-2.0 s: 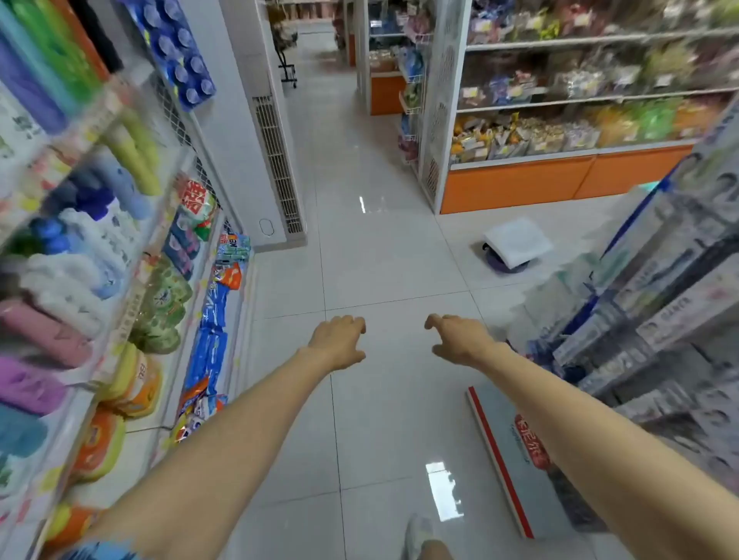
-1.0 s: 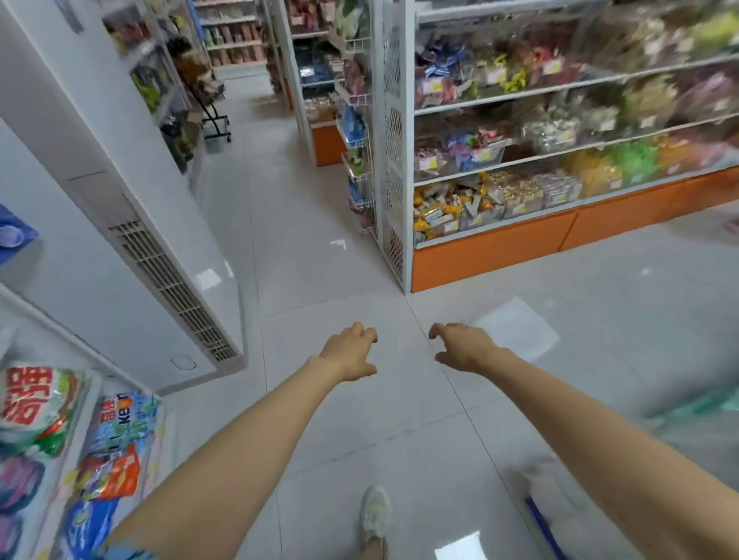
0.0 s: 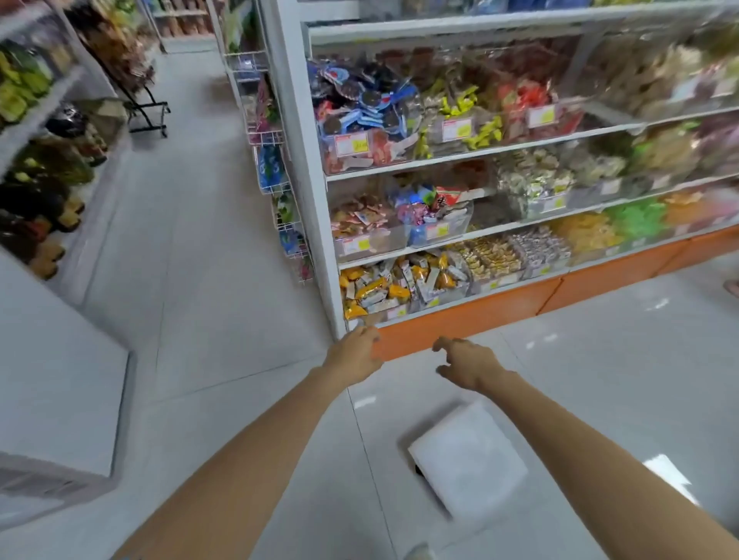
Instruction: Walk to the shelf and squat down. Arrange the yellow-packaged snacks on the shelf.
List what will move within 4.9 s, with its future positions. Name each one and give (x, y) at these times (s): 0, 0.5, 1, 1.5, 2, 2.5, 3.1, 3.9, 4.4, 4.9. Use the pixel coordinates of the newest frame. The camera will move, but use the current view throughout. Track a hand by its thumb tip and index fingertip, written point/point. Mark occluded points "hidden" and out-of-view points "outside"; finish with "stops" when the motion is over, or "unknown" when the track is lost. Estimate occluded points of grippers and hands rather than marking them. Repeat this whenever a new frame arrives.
left hand: (383, 359)/(378, 338) (401, 274)/(396, 261) (396, 270)/(393, 257) (399, 288)/(394, 279) (383, 287)/(380, 285) (384, 286)/(376, 282) (391, 285)/(387, 278) (423, 292)/(425, 280) (419, 268)/(417, 259) (436, 285)/(433, 262)
right hand: (435, 365)/(434, 343) (435, 279)/(434, 270) (427, 279)/(424, 277) (426, 280)/(418, 280) (407, 293)/(401, 288) (405, 298)/(399, 288) (413, 288)/(408, 281) (436, 280)/(426, 269) (437, 276)/(429, 267) (436, 263)/(439, 263)

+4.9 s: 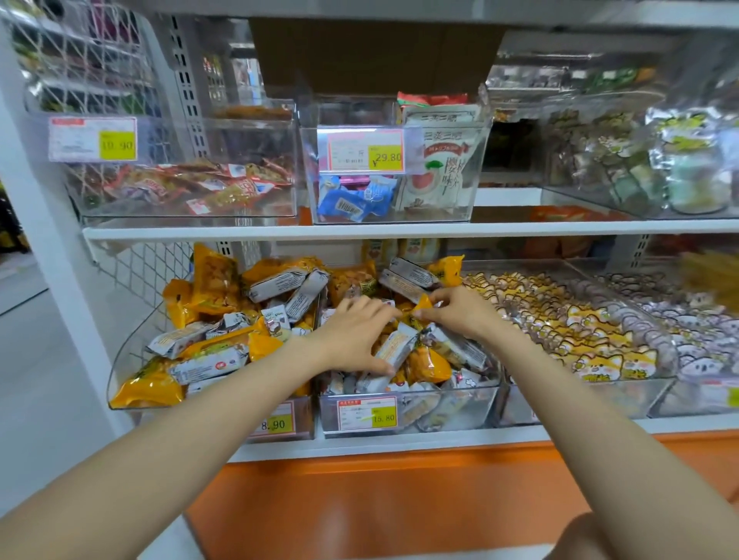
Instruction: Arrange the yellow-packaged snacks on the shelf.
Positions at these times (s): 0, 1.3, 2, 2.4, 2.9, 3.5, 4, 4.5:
yellow snack bag: (427, 356) (454, 274) (249, 277) (242, 303) (231, 311) stops
small white snack packet: hidden hidden (224, 361) (224, 361) (224, 361) (230, 360) (235, 292) (311, 292)
silver-white snack packet: hidden hidden hidden hidden (297, 338) (298, 342) (296, 302) (380, 293)
left hand: (398, 368)/(402, 308) (402, 301)/(391, 284) (253, 303)/(213, 256) (232, 318)/(226, 285) (233, 327)/(228, 314) (230, 374)/(236, 337) (238, 310)/(231, 282) (302, 304)/(312, 278)
right hand: (409, 311)/(420, 316) (492, 258)/(492, 259) (319, 295)/(317, 282) (268, 348)/(275, 324) (325, 345)/(286, 317) (293, 357)/(277, 333) (326, 286)/(320, 291) (404, 312)/(391, 290)

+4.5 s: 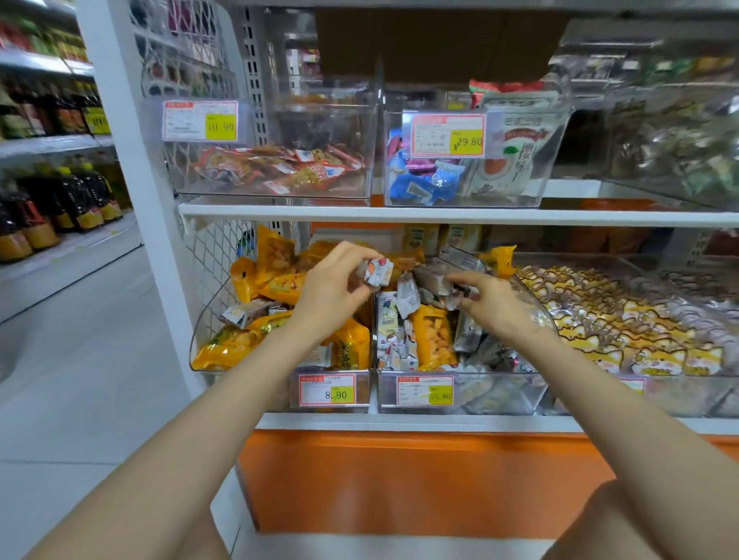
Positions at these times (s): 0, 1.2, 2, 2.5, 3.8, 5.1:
yellow snack bag: (433, 337) (435, 338) (471, 295) (488, 262) (295, 246) (294, 236)
small white snack packet: (378, 271) (407, 304) (416, 307) hidden hidden hidden
silver-white snack bar: (363, 274) (363, 274) (363, 274) (363, 274) (362, 274) (348, 257)
left hand: (368, 283)/(379, 259) (411, 318)/(418, 286) (417, 321)/(434, 292) (424, 316)/(426, 279) (303, 266)/(289, 236) (313, 282)/(315, 266)
right hand: (460, 297)/(447, 275) (423, 345)/(426, 292) (477, 288)/(489, 269) (494, 264)/(513, 248) (365, 279)/(372, 242) (360, 255)/(353, 243)

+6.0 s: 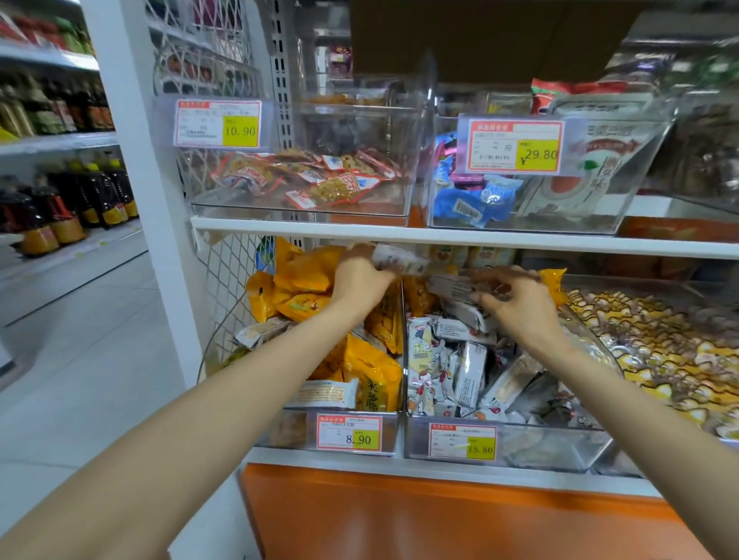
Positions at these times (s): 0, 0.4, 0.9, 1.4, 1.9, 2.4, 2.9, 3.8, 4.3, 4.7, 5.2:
yellow snack bag: (304, 306) (304, 306) (358, 302) (332, 289) (326, 286) (321, 284) (320, 280) (336, 295) (330, 316) (334, 320) (337, 317)
yellow snack bag: (312, 269) (312, 269) (312, 269) (304, 249) (293, 250) (288, 250) (288, 249) (326, 256) (346, 272) (368, 280) (386, 288)
silver-white snack bar: (453, 288) (466, 308) hidden hidden hidden hidden hidden hidden hidden hidden hidden
white printed snack packet: (398, 259) (438, 308) hidden hidden hidden hidden hidden hidden hidden hidden hidden
silver-white snack bar: hidden hidden (367, 338) (351, 328) (357, 323) (357, 325) (355, 325) (392, 327) (458, 317) (463, 341) (464, 349)
left hand: (399, 264)/(386, 250) (425, 322)/(429, 309) (342, 347)/(354, 312) (328, 321)/(339, 290) (320, 332)/(326, 302) (325, 321)/(331, 292) (324, 316)/(329, 286) (331, 328)/(347, 286) (344, 311)/(346, 259) (351, 289)/(337, 263) (326, 291)/(315, 273)
right hand: (472, 292)/(471, 276) (472, 292)/(472, 280) (380, 326)/(370, 316) (357, 338)/(336, 309) (361, 340)/(338, 308) (363, 345)/(336, 314) (363, 345)/(336, 312) (388, 308)/(384, 291) (459, 303)/(463, 277) (486, 396)/(479, 369) (453, 365)/(452, 346)

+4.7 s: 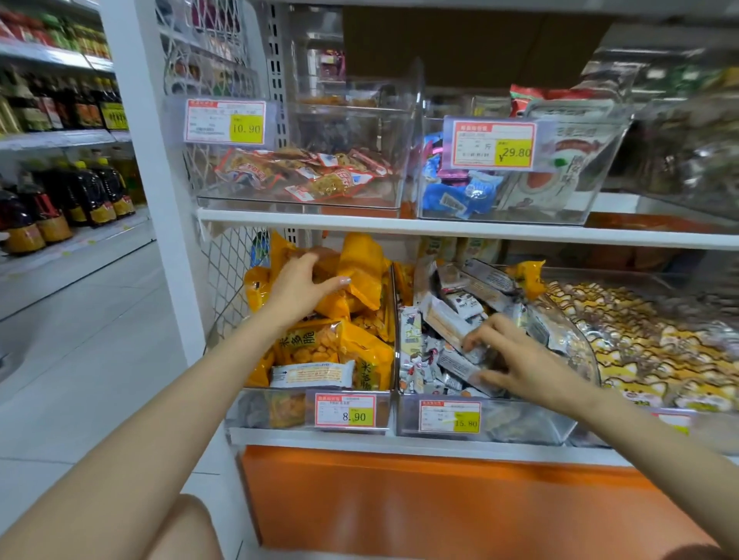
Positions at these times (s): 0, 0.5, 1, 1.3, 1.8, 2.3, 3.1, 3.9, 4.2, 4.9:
yellow snack bag: (333, 303) (333, 299) (325, 296) (314, 270) (343, 281) hidden hidden hidden hidden hidden
yellow snack bag: (361, 270) (379, 278) (374, 279) (365, 288) (379, 304) stops
silver-white snack bar: hidden hidden hidden hidden hidden (295, 316) (291, 314) (274, 272) (257, 299) (254, 302)
left hand: (346, 278)/(333, 255) (323, 280)/(312, 264) (313, 291)/(312, 280) (297, 270)/(294, 268) (331, 279)/(327, 269) (290, 305)/(291, 280) (293, 310)/(293, 290) (277, 284)/(267, 263) (258, 303)/(254, 281) (256, 303)/(250, 282)
right hand: (471, 376)/(465, 350) (441, 345)/(440, 330) (377, 318)/(367, 291) (370, 325)/(377, 327) (386, 300)/(378, 305) (325, 297)/(299, 278) (311, 313)/(305, 297) (306, 303)/(298, 291) (293, 315)/(301, 303) (290, 323)/(296, 311)

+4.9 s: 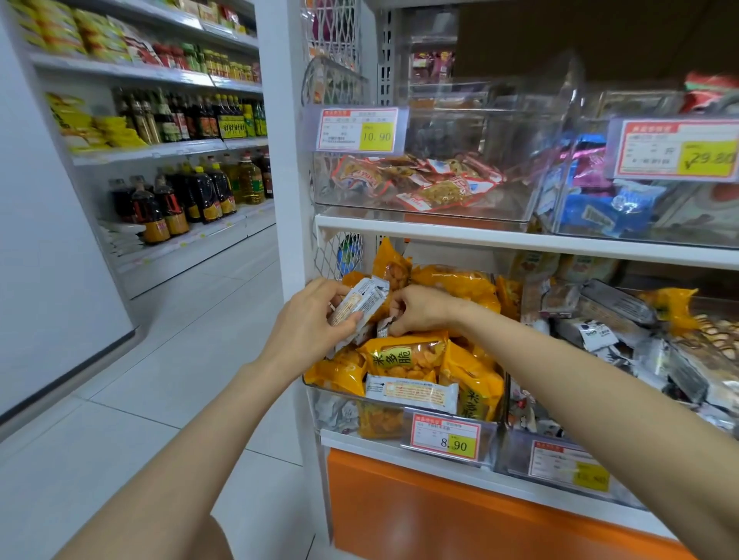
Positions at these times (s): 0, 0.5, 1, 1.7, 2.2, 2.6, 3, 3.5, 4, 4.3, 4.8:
silver-white snack bar: (358, 309) (374, 306) (544, 317) (622, 406) (614, 432) (587, 425) (593, 423) hidden hidden hidden hidden
silver-white snack packet: (388, 322) (423, 292) (621, 309) (652, 356) stops
white snack packet with red logo: hidden hidden (358, 330) (358, 330) (358, 330) (358, 330) (358, 330) (361, 331) (367, 321) (401, 305) (459, 315)
left hand: (360, 311)/(354, 289) (376, 303)/(365, 279) (547, 311)/(519, 297) (602, 403)/(604, 388) (603, 438)/(591, 410) (521, 326)/(516, 317) (497, 315)/(492, 296) (367, 348)/(358, 311) (360, 325)/(362, 304) (388, 310)/(390, 284) (401, 399)/(403, 369)
right hand: (386, 332)/(392, 321) (436, 287)/(440, 271) (621, 322)/(622, 300) (680, 365)/(662, 352) (626, 445)/(616, 407) (598, 433)/(582, 401) (583, 417)/(580, 405) (481, 356)/(474, 346) (404, 351)/(386, 317) (402, 326)/(394, 290) (464, 322)/(471, 290)

